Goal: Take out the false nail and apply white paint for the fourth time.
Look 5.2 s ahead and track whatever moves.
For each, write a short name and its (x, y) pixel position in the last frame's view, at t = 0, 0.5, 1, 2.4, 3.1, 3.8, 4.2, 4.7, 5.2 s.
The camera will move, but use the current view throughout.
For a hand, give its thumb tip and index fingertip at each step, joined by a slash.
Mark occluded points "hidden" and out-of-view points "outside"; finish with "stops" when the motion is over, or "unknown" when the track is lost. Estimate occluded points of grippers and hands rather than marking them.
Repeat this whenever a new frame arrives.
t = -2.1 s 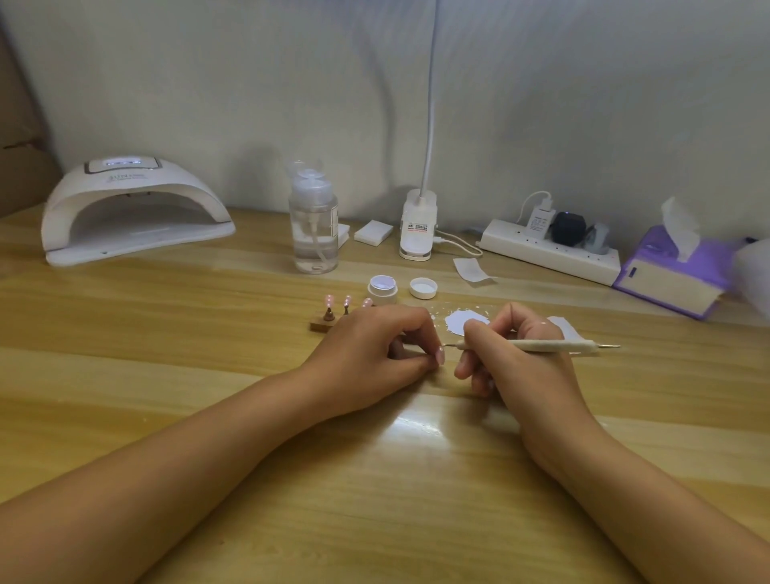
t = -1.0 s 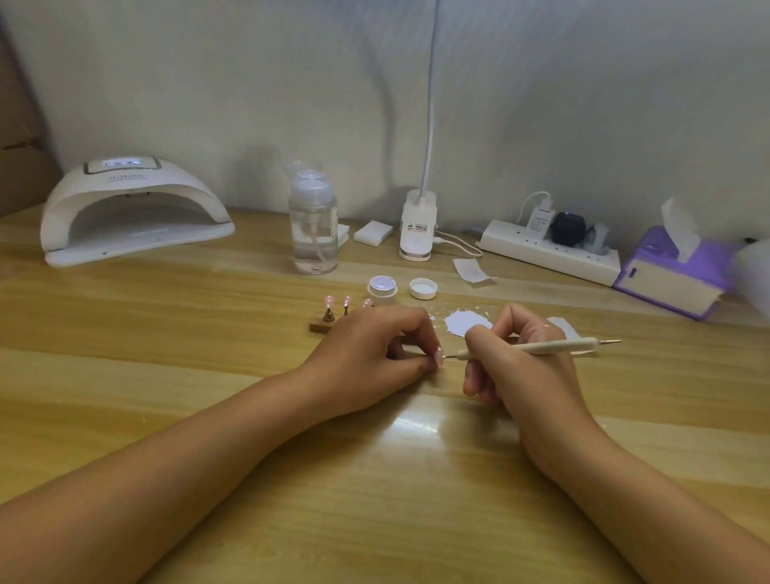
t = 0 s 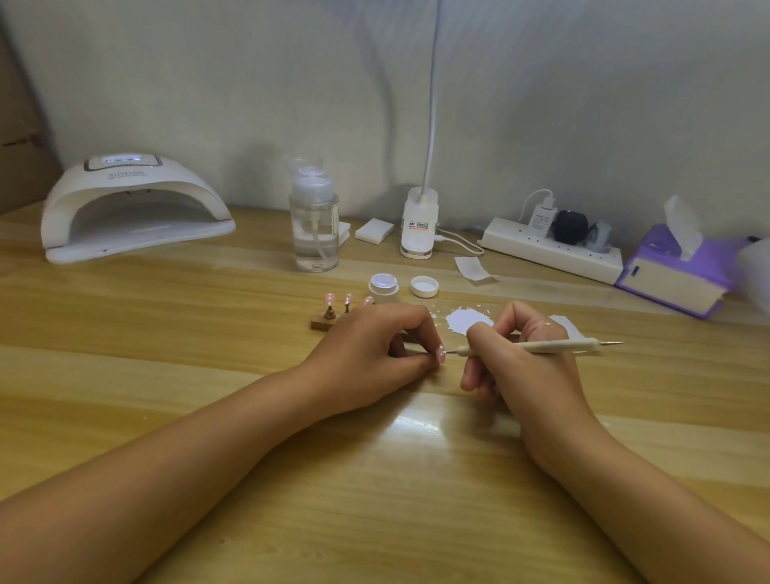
white dotting tool: (534, 347) (538, 347) (553, 345) (538, 332) (540, 343) (536, 345) (533, 345) (539, 345) (532, 347)
right hand: (467, 337)/(494, 351) (468, 334)/(494, 348) (485, 324)/(509, 338) (494, 313)/(504, 328) (473, 332)/(506, 350) (470, 340)/(492, 353) (467, 338)/(491, 351) (472, 336)/(502, 356) (465, 339)/(487, 354)

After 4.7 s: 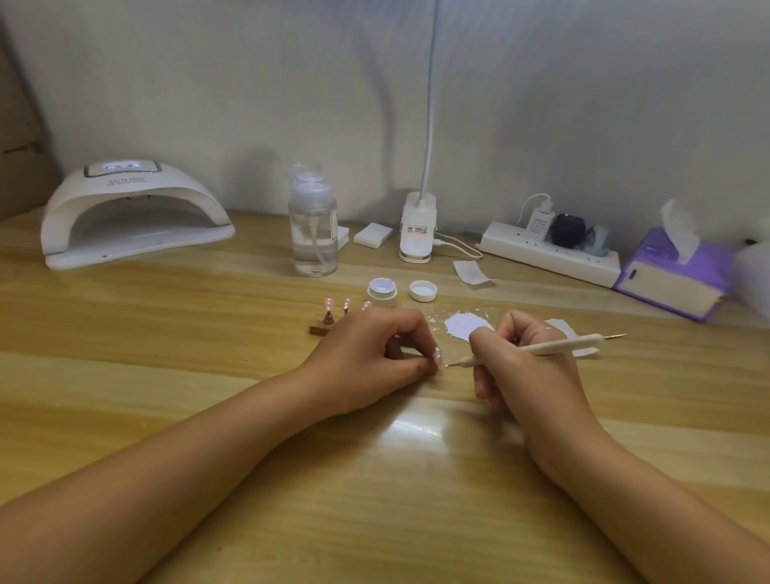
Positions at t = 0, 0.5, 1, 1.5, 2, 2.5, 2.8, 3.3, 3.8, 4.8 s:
white dotting tool: (537, 349) (529, 351) (533, 350) (533, 350) (564, 345) (617, 329) (602, 340) (603, 331) (514, 364) (501, 370)
small folded white wipe: hidden hidden hidden hidden hidden (537, 332) (537, 332) (573, 311) (463, 349) (465, 358)
left hand: (433, 364)/(436, 363) (433, 364)/(436, 360) (433, 364)/(436, 362) (433, 364)/(434, 361) (432, 363)/(434, 360) (436, 359)/(441, 357) (436, 360)/(441, 355) (435, 363)/(441, 357) (434, 347)/(438, 344) (437, 351)/(444, 348)
right hand: (470, 341)/(500, 360) (463, 344)/(485, 358) (467, 344)/(493, 360) (467, 345)/(491, 361) (500, 315)/(517, 332) (578, 311)/(575, 307) (578, 332)/(576, 312) (583, 318)/(575, 309) (467, 352)/(466, 345) (450, 364)/(462, 360)

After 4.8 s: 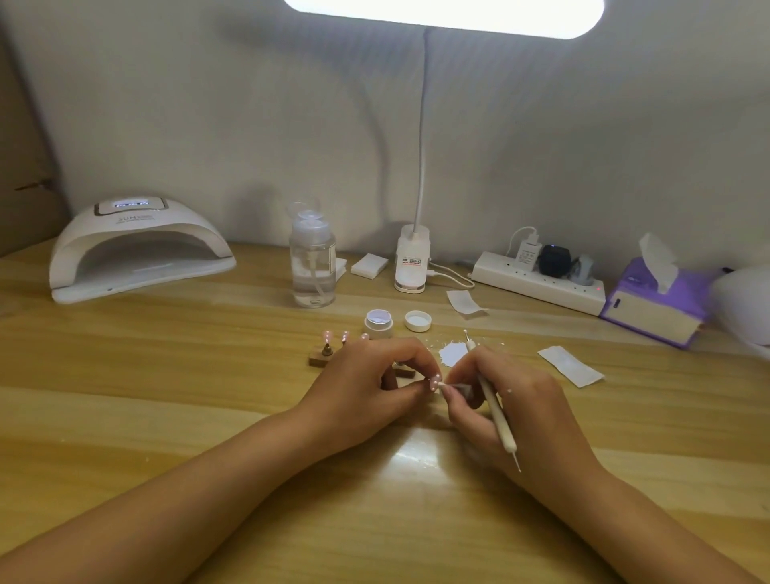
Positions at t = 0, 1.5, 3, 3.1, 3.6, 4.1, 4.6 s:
white dotting tool: (492, 401) (577, 354) (599, 347) (598, 346) (582, 351) (525, 351) (526, 363)
pink false nail with white dots: (434, 382) (382, 331) hidden hidden hidden (386, 340) (386, 340)
pink false nail: hidden (401, 347) hidden hidden hidden (446, 387) (438, 384)
small folded white wipe: (458, 389) (526, 344) (545, 352) (547, 347) (567, 355) (590, 364) (590, 364)
left hand: (431, 382)/(438, 380) (390, 338)/(382, 336) (395, 361)/(394, 352) (396, 355)/(396, 353) (438, 386)/(439, 386) (444, 395)/(446, 389) (433, 392)/(440, 391)
right hand: (444, 395)/(455, 391) (529, 335)/(536, 338) (560, 324)/(575, 317) (557, 327)/(571, 316) (556, 302)/(538, 304) (499, 333)/(508, 334) (505, 349)/(520, 363)

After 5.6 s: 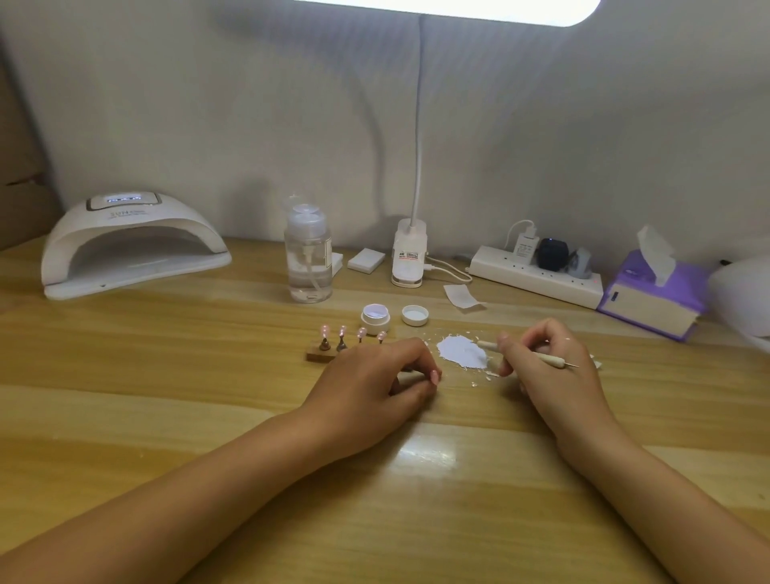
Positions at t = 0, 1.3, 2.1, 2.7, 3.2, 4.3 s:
white dotting tool: (527, 353) (524, 357) (547, 347) (553, 363) (541, 367) (536, 367)
pink false nail: (434, 377) (445, 362) (448, 367) (454, 377) stops
left hand: (434, 382)/(437, 384) (445, 366)/(445, 366) (441, 369)/(449, 372) (451, 378)/(461, 381) (449, 381)/(455, 380) (450, 381)/(454, 381)
right hand: (500, 331)/(518, 351) (497, 343)/(511, 353) (518, 317)/(520, 320) (487, 323)/(497, 341) (474, 363)/(494, 368) (470, 356)/(489, 366)

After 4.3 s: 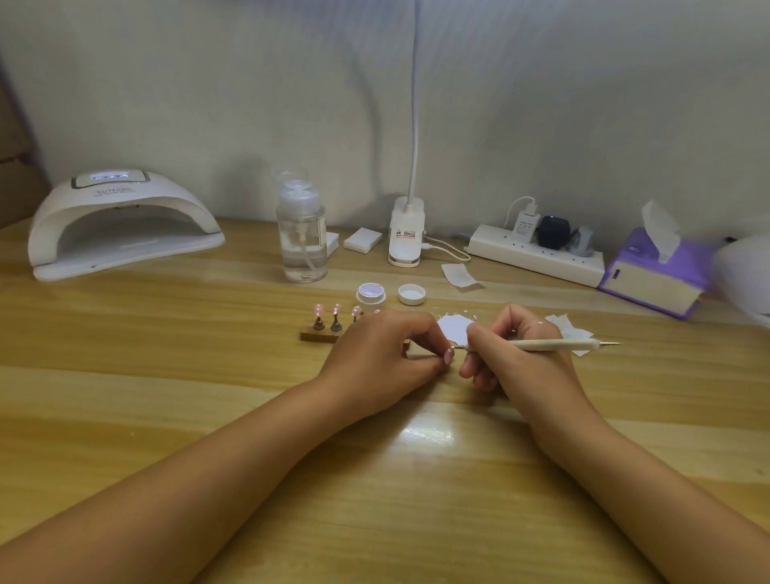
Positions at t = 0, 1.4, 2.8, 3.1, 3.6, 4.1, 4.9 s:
white dotting tool: (534, 344) (532, 346) (545, 343) (573, 337) (534, 338) (559, 333) (537, 340)
right hand: (466, 334)/(486, 344) (464, 337)/(485, 346) (472, 323)/(496, 339) (511, 278)/(523, 297) (493, 327)/(507, 336) (508, 316)/(525, 325) (488, 329)/(510, 340)

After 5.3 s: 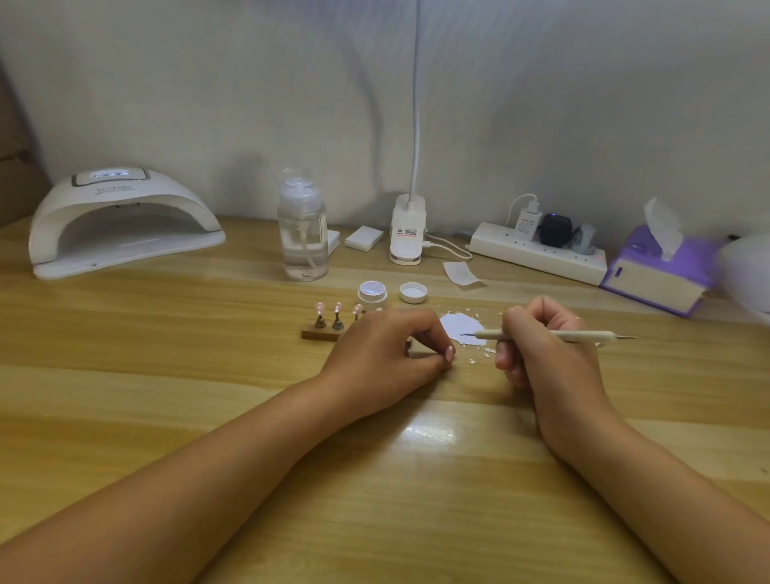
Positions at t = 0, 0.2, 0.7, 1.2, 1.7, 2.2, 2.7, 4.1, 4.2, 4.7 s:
white dotting tool: (547, 336) (557, 333) (568, 324) (555, 329) (496, 369) (521, 356) (592, 316) (551, 331) (569, 325) (546, 338)
pink false nail: (449, 353) (449, 353) (452, 350) (448, 342) (452, 333) (448, 325) (451, 336) (454, 351) stops
small folded white wipe: hidden hidden (562, 323) (516, 300) (456, 315) (480, 313) (567, 305) (596, 332) stops
left hand: (446, 357)/(451, 359) (446, 358)/(451, 358) (450, 352)/(456, 354) (448, 343)/(457, 340) (450, 340)/(456, 335) (453, 327)/(451, 329) (451, 339)/(452, 341) (449, 356)/(457, 357) stops
right hand: (501, 321)/(523, 333) (511, 305)/(530, 319) (554, 338)/(562, 301) (523, 302)/(529, 285) (459, 339)/(459, 326) (482, 326)/(492, 313) (563, 303)/(574, 284) (496, 304)/(513, 324) (517, 281)/(528, 298) (476, 319)/(500, 330)

